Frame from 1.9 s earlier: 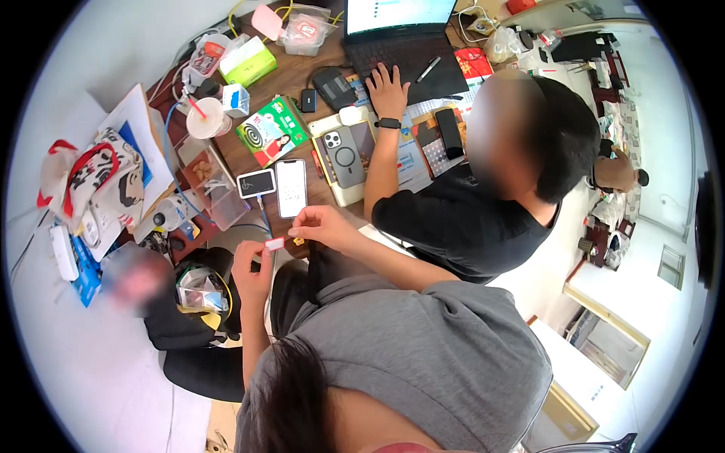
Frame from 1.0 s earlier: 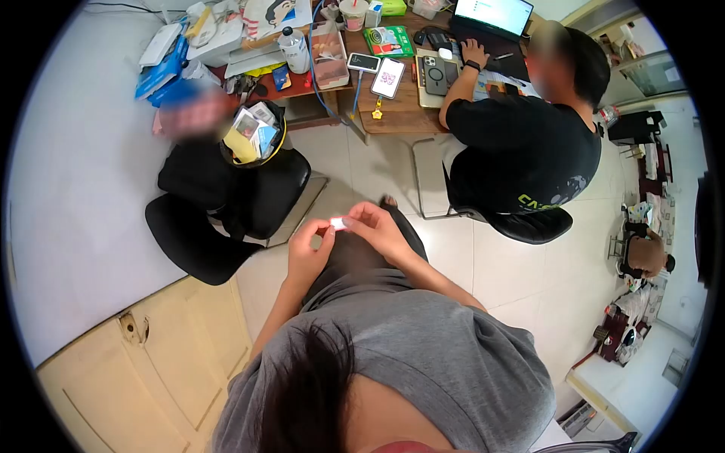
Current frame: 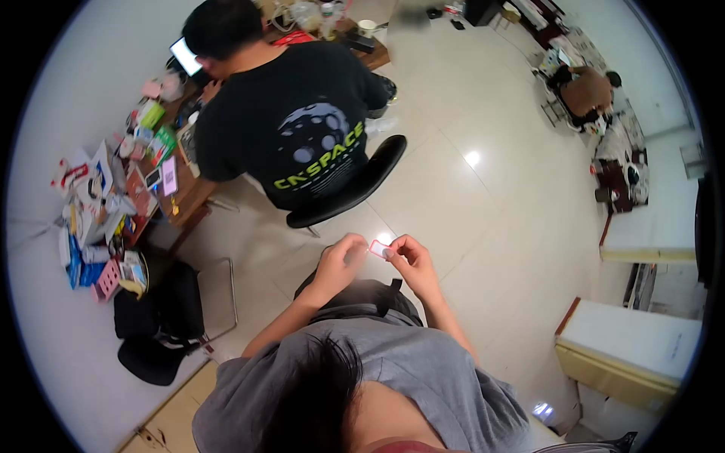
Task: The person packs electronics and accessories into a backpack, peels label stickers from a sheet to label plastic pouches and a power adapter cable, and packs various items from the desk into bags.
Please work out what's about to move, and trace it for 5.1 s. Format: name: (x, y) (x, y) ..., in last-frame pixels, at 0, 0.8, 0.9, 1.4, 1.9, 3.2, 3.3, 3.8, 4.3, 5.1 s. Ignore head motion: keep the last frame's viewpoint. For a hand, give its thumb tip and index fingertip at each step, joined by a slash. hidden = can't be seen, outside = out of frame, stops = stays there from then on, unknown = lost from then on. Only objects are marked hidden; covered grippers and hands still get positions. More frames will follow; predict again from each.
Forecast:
red-bordered white label sticker: (379, 248) (454, 112) (452, 104) (445, 65) (465, 70) (513, 414) (517, 432) outside outside outside
left hand: (365, 251)/(364, 246) (448, 111)/(446, 109) (447, 102)/(445, 100) (441, 68)/(440, 69) (464, 79)/(463, 79) (541, 408)/(546, 403) (541, 419)/(544, 415) (528, 451)/(527, 450) outside outside
right hand: (388, 252)/(390, 253) (458, 114)/(462, 113) (455, 106)/(458, 105) (451, 63)/(450, 63) (468, 67)/(467, 67) (513, 413)/(510, 411) (517, 431)/(514, 430) outside outside outside

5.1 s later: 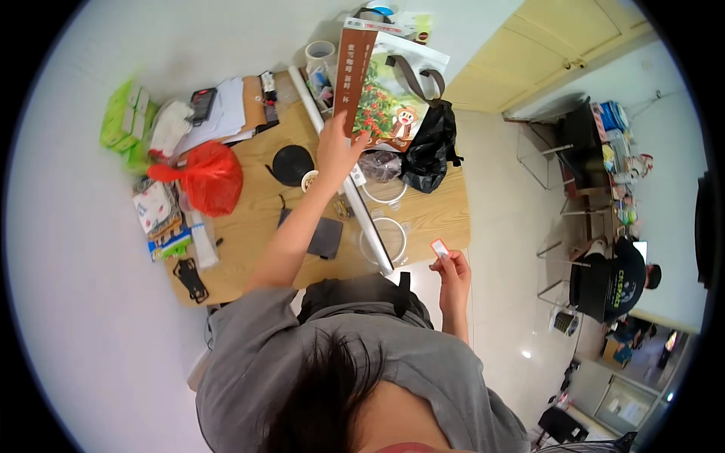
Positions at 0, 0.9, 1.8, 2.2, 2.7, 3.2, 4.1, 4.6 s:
red-bordered white label sticker: (439, 248) (389, 232) (440, 228) (470, 194) (439, 142) (423, 153) (474, 115) (480, 137)
printed tote bag with brown handles: (389, 87) (175, 148) (223, 132) stops
pack of clear zip pouches: hidden (341, 81) (350, 77) (359, 70) (403, 108) (421, 128) (376, 104) (359, 70)
left hand: (365, 133)/(345, 113) (176, 199)/(173, 199) (355, 100)/(337, 98) (353, 89)/(343, 95) (385, 139)/(371, 125) (386, 155)/(375, 145) (375, 119)/(363, 124) (344, 70)/(334, 69)
right hand: (445, 256)/(444, 258) (397, 239)/(398, 241) (444, 235)/(444, 237) (476, 200)/(476, 201) (448, 147)/(447, 146) (433, 156)/(431, 155) (478, 125)/(479, 125) (485, 144)/(487, 146)

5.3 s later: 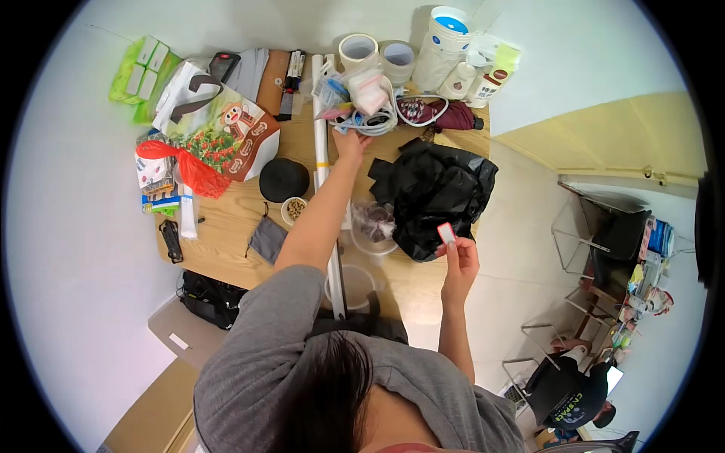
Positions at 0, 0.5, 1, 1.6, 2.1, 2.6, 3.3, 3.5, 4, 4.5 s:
red-bordered white label sticker: (446, 233) (352, 242) (288, 248) (294, 171) (317, 45) (591, 59) (571, 162) (555, 154) hidden hidden
pack of clear zip pouches: (368, 91) (373, 89) (363, 78) (364, 90) (366, 105) (326, 88) (326, 47) stops
clear plastic tub of small items: (356, 102) (362, 100) (353, 87) (354, 98) (357, 111) (316, 92) (320, 56) stops
white power strip with grey cable: (374, 118) (369, 120) (352, 110) (339, 109) (280, 68) (406, 65) (415, 140) (412, 138) (401, 130) (391, 136)
long white rolled tube: (323, 181) (329, 205) (310, 193) (297, 166) stops
left hand: (354, 121)/(343, 117) (355, 119)/(354, 113) (335, 109)/(335, 102) (329, 115)/(332, 111) (333, 122)/(332, 118) (306, 106)/(306, 104) (311, 65)/(314, 69) (307, 60)/(310, 65) (309, 81)/(302, 77) (310, 89)/(299, 78)
right hand: (450, 243)/(451, 243) (322, 259)/(323, 257) (295, 252)/(296, 248) (330, 139)/(331, 133) (333, 45)/(332, 41) (585, 79)/(574, 66) (563, 193)/(561, 138) (543, 161)/(549, 152) (515, 158)/(519, 155) (494, 165)/(498, 165)

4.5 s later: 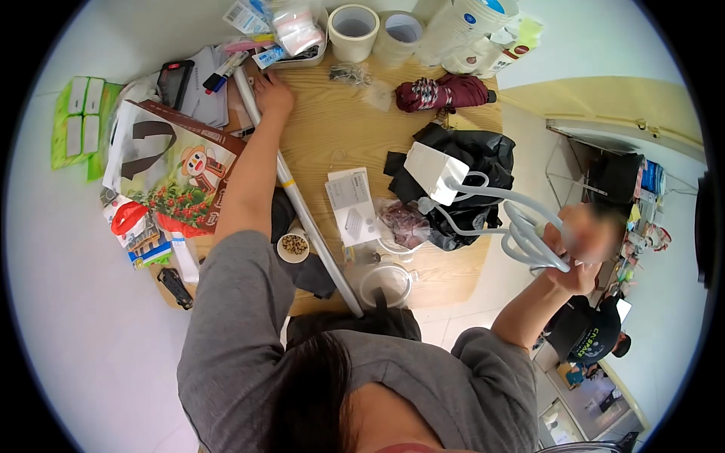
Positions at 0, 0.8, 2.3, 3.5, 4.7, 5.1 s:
red-bordered white label sticker: hidden (566, 242) (536, 235) (517, 257) (523, 278) (479, 233)
white power strip with grey cable: (439, 173) (441, 166) (414, 166) (419, 183) (414, 188) (385, 181)
left hand: (283, 83)/(266, 72) (283, 70)/(261, 54) (281, 72)/(266, 69) (351, 53)/(338, 42) (279, 98)/(277, 100) (279, 62)/(290, 65)
right hand: (586, 263)/(583, 250) (568, 247)/(567, 236) (540, 236)/(537, 227) (525, 256)/(522, 251) (532, 280)/(528, 271) (488, 242)/(493, 236)

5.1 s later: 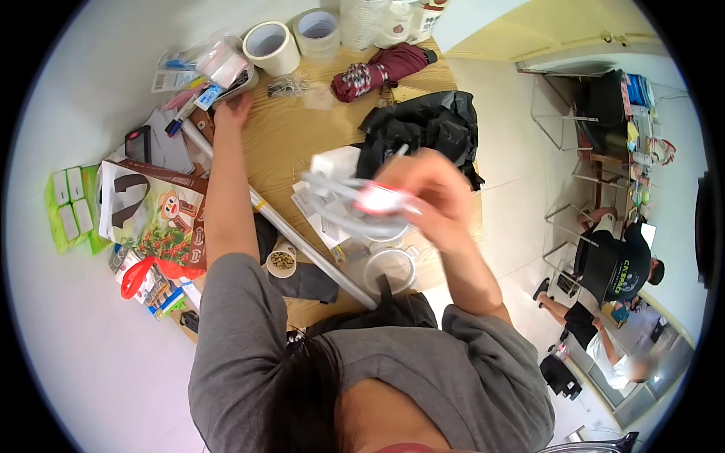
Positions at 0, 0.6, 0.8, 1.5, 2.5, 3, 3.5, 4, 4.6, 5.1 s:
red-bordered white label sticker: (382, 199) (402, 69) (428, 98) (465, 162) (387, 321) (315, 363) (275, 346) (279, 193) hidden hidden
printed tote bag with brown handles: (155, 215) (155, 215) (155, 215) (155, 215) (155, 215) (155, 215) (155, 215) (159, 214) (121, 288) (143, 298)
white power strip with grey cable: (338, 176) (293, 143) stops
long white rolled tube: (266, 212) (274, 216) (242, 244) stops
yellow label sheet: (410, 93) (410, 93) (410, 93) (430, 120) (364, 294) (323, 332) (292, 321) (307, 206) (173, 148) (173, 148)
crumpled black bag: (423, 134) (423, 134) (422, 163) (428, 181) stops
left hand: (221, 99)/(233, 97) (188, 153)/(188, 149) (244, 128)/(236, 117) (440, 116)/(446, 96) (357, 320)/(362, 304) (301, 368)/(308, 352) (270, 357)/(268, 344) (157, 251)/(148, 263) (141, 332)/(148, 325) (168, 347)/(174, 340)
right hand: (396, 205)/(400, 197) (410, 73)/(413, 73) (430, 104)/(435, 104) (470, 168)/(469, 169) (405, 318)/(412, 309) (332, 361)/(336, 355) (289, 351)/(283, 325) (310, 229)/(304, 205) (193, 183)/(196, 169) (338, 292)/(347, 281)

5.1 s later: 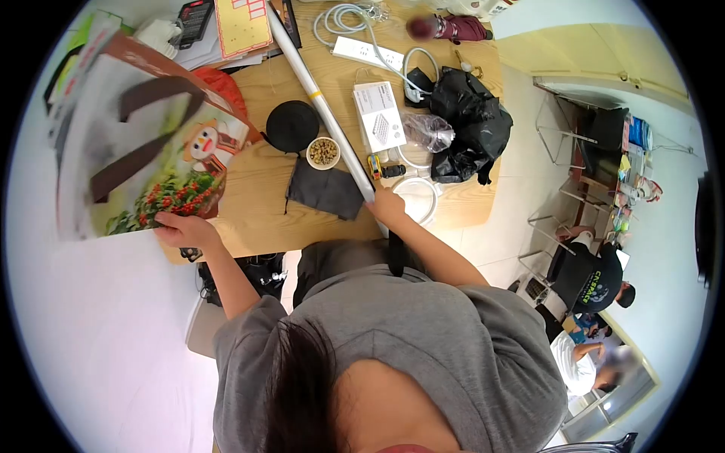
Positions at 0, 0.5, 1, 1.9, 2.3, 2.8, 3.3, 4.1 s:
printed tote bag with brown handles: (153, 142) (191, 199) (249, 148) (267, 173) stops
white product box: (379, 116) (379, 119) (385, 104) (505, 164) (514, 112) (534, 79) (550, 69) (499, 30)
white product box: hidden hidden (359, 124) (505, 133) (516, 120) (538, 91) (543, 71) hidden
left hand: (159, 215)/(168, 212) (230, 239)/(229, 233) (251, 248)/(243, 244) (478, 122)/(474, 116) (470, 102)/(470, 96) (503, 69)/(496, 62) (449, 43)/(457, 24) (440, 29)/(451, 11)
right hand: (369, 203)/(379, 194) (371, 146)/(401, 118) (363, 130)/(409, 104) (516, 173)/(489, 153) (508, 144)/(534, 102) (539, 95)/(528, 85) (548, 82)/(543, 81) (502, 43)/(503, 42)

